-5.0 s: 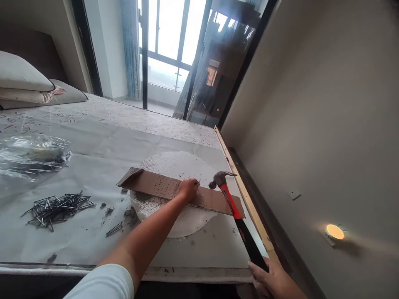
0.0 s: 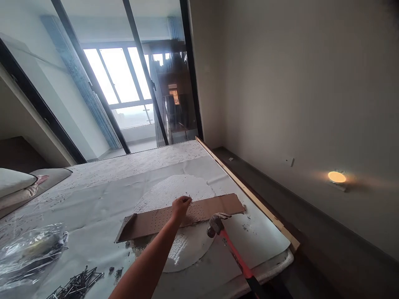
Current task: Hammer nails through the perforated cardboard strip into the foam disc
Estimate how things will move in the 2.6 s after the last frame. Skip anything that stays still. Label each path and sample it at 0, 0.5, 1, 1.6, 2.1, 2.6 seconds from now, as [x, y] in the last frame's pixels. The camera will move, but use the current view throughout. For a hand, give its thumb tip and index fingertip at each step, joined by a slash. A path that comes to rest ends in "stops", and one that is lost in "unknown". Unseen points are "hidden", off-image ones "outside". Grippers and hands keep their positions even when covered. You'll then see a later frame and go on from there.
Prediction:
claw hammer with red and black handle: hidden hidden [228, 215] [213, 204] [211, 204] [208, 217]
metal nail: [190, 198] [194, 200] [195, 201] [195, 202] [195, 202] [195, 205]
left hand: [191, 199]/[192, 201] [195, 201]/[195, 202] [195, 203]/[196, 204] [195, 205]/[197, 206] stops

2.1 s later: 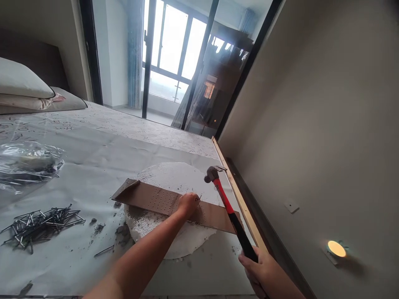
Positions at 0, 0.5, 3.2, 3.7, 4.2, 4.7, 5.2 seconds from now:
claw hammer with red and black handle: [229, 210] [221, 222] hidden hidden [238, 231] [227, 220] [230, 214]
left hand: [199, 200]/[199, 202] [198, 201]/[199, 203] [204, 194]/[203, 196] [203, 197]/[202, 198] [202, 200]/[201, 201] [201, 201]/[200, 203] [200, 202]/[200, 203]

